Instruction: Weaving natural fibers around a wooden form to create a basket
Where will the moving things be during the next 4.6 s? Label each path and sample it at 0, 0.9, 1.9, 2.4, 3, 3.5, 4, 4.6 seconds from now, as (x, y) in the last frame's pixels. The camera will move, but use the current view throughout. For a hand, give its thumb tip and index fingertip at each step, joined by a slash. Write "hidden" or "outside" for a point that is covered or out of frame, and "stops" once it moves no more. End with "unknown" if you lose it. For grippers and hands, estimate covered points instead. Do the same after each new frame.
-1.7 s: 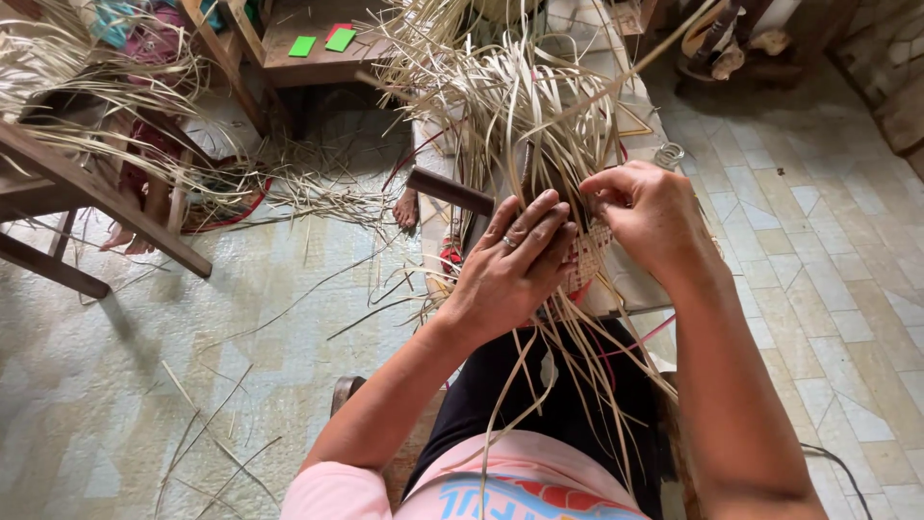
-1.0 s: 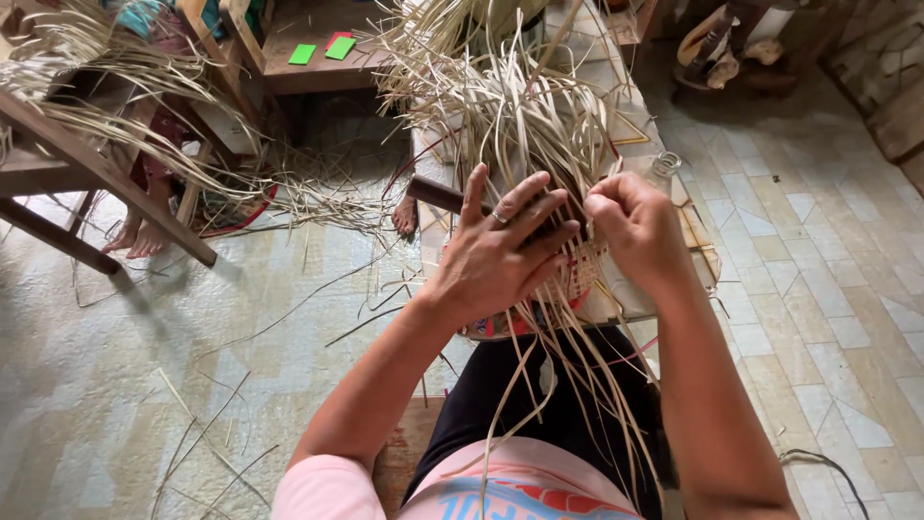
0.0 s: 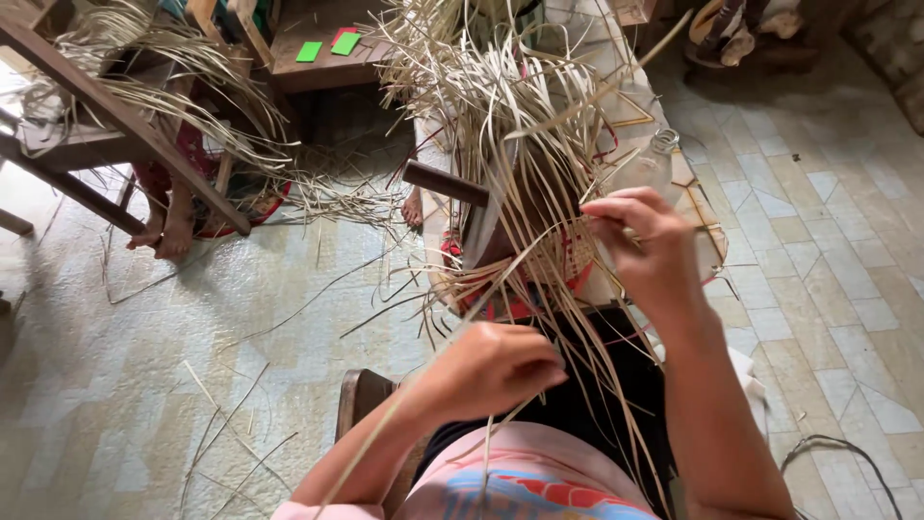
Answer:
partly woven fiber basket on wooden form: (531, 199) (532, 189) (518, 190) (517, 191) (506, 194) (523, 193) (517, 193) (522, 199)
left hand: (562, 377)/(557, 376) (566, 211)/(553, 234) (547, 224)/(554, 219) (513, 198)/(520, 189) (405, 214)/(421, 184) (547, 232)/(539, 238) (525, 254)/(507, 257) (513, 253)/(473, 198)
right hand: (590, 223)/(587, 213) (579, 226)/(576, 219) (570, 229)/(569, 223) (573, 226)/(572, 227) (559, 232)/(558, 226) (602, 225)/(597, 212) (599, 243)/(579, 216) (577, 168)/(567, 163)

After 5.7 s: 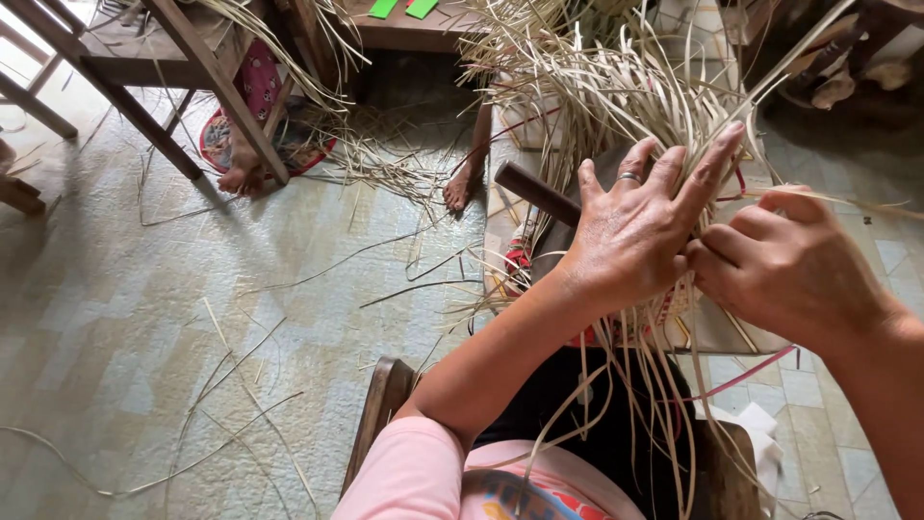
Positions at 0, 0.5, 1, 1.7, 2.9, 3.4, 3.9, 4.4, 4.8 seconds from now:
long pale fiber strip: (816, 198) (768, 90) (826, 151) (833, 213) (756, 240) (718, 254) (668, 273) (661, 270) (657, 273)
left hand: (695, 255)/(732, 131) (683, 253)/(731, 134) (688, 270)/(725, 141) (729, 242)/(715, 251) (719, 185)/(716, 182) (640, 238)/(616, 209) (610, 293)/(600, 296) (596, 295)/(590, 300) (594, 295)/(582, 297)
right hand: (693, 240)/(713, 265) (710, 171)/(728, 159) outside (733, 248)/(735, 256) unknown

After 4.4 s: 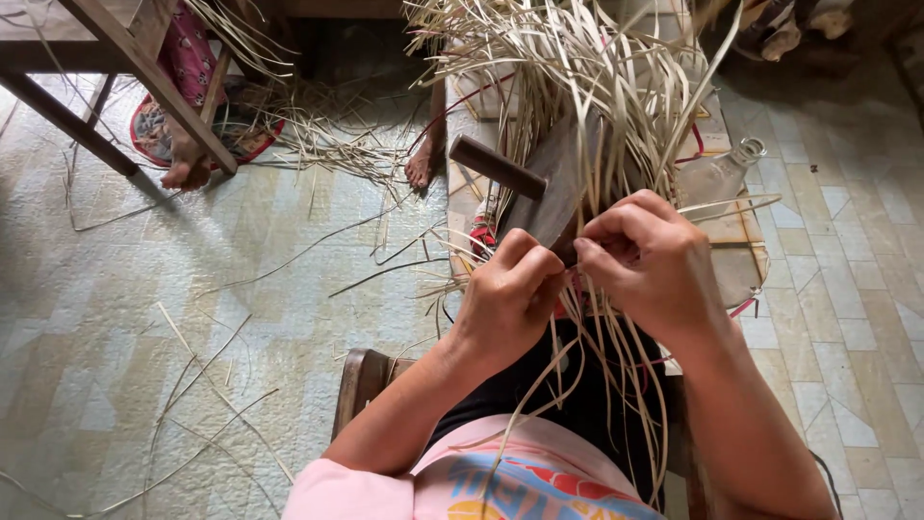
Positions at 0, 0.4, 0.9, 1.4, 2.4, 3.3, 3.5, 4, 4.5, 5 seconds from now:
bunch of pale fiber strips: hidden hidden hidden hidden hidden hidden hidden (637, 215) (645, 257) (649, 277)
left hand: (564, 269)/(559, 275) (563, 269)/(551, 273) (563, 268)/(554, 270) (565, 267)/(544, 276) (567, 275)/(545, 271) (565, 274)/(546, 262) (570, 275)/(547, 256) (573, 274)/(587, 196) (578, 275)/(572, 172) (577, 272)/(566, 167)
right hand: (581, 240)/(591, 234) (593, 234)/(602, 233) (590, 237)/(593, 235) (585, 238)/(587, 235) (577, 321)/(579, 324) (607, 263)/(605, 264) (599, 252)/(595, 253) (592, 246)/(591, 225) (605, 273)/(605, 262) (619, 296)/(613, 292)

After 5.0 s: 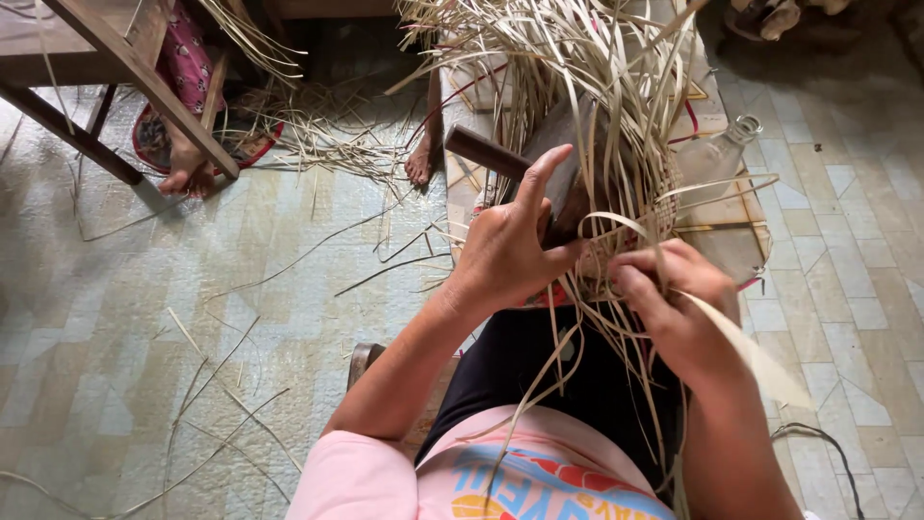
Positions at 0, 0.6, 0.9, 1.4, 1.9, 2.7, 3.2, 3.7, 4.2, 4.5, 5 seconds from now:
bunch of pale fiber strips: (650, 253) (637, 212) (661, 202) (645, 208) (641, 202) (634, 191) (667, 253) (657, 209) (652, 208) (648, 211) (654, 273)
left hand: (578, 252)/(563, 147) (582, 252)/(576, 148) (589, 247)/(587, 152) (587, 245)/(595, 166) (594, 251)/(594, 148) (584, 246)/(597, 161) (587, 239)/(598, 155) (588, 237)/(598, 155) (601, 232)/(602, 166) (593, 235)/(602, 162) (603, 240)/(599, 160)
right hand: (621, 274)/(615, 270) (601, 226)/(598, 217) (629, 230)/(637, 213) (606, 218)/(605, 200) (614, 209)/(599, 186) (616, 209)/(615, 223) (649, 291)/(661, 285) (619, 223)/(610, 225) (618, 227)/(613, 202) (608, 225)/(611, 218) (628, 300)/(624, 296)

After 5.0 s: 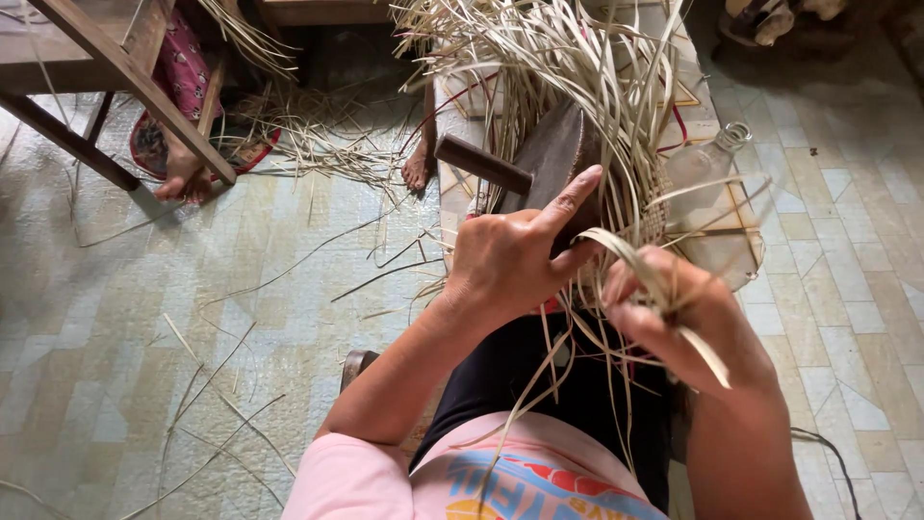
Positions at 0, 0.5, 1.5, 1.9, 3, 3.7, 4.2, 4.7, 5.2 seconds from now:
bunch of pale fiber strips: (650, 282) (654, 271) (656, 239) (688, 214) (682, 272) (635, 281) (665, 256) (708, 214) (661, 198)
left hand: (599, 248)/(594, 168) (606, 247)/(570, 145) (596, 235)/(611, 138) (580, 230)/(612, 139) (596, 236)/(605, 126) (587, 240)/(613, 130) (595, 234)/(612, 127) (594, 233)/(619, 137) (604, 233)/(635, 135)
right hand: (624, 309)/(619, 305) (613, 277)/(641, 242) (619, 251)/(621, 260) (642, 219)/(654, 204) (638, 287)/(645, 271) (603, 300)/(601, 323) (628, 267)/(627, 261) (666, 234)/(670, 225) (628, 209)/(623, 192)

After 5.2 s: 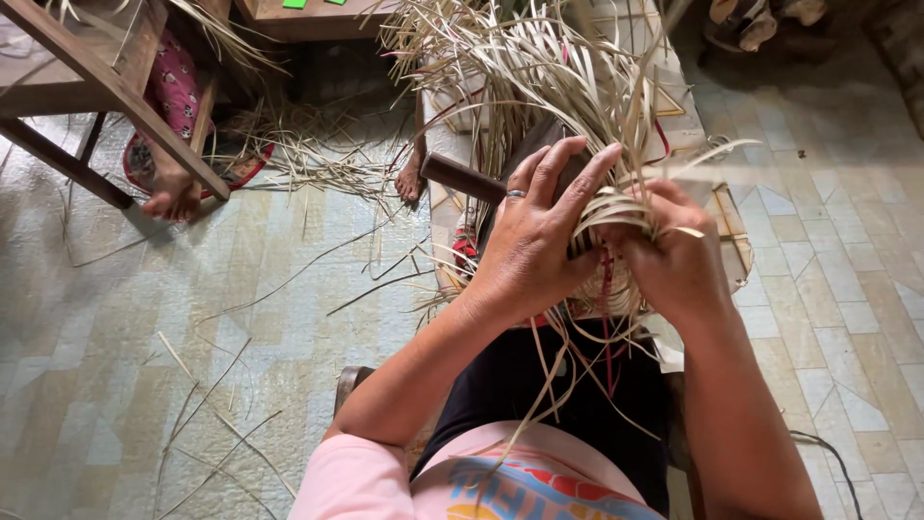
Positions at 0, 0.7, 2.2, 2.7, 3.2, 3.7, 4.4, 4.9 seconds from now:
bunch of pale fiber strips: (642, 214) (686, 260) (651, 211) (680, 250) (665, 264) (657, 269) (652, 270) (667, 242)
left hand: (588, 249)/(614, 154) (586, 253)/(598, 154) (604, 236)/(633, 155) (601, 239)/(615, 157) (594, 242)/(618, 157) (585, 245)/(617, 159) (588, 245)/(614, 162) (601, 242)/(621, 162)
right hand: (611, 224)/(606, 208) (655, 271)/(670, 258) (620, 220)/(622, 201) (642, 264)/(651, 259) (638, 275)/(641, 275) (616, 291)/(611, 293) (619, 290)/(608, 297) (631, 246)/(627, 248)

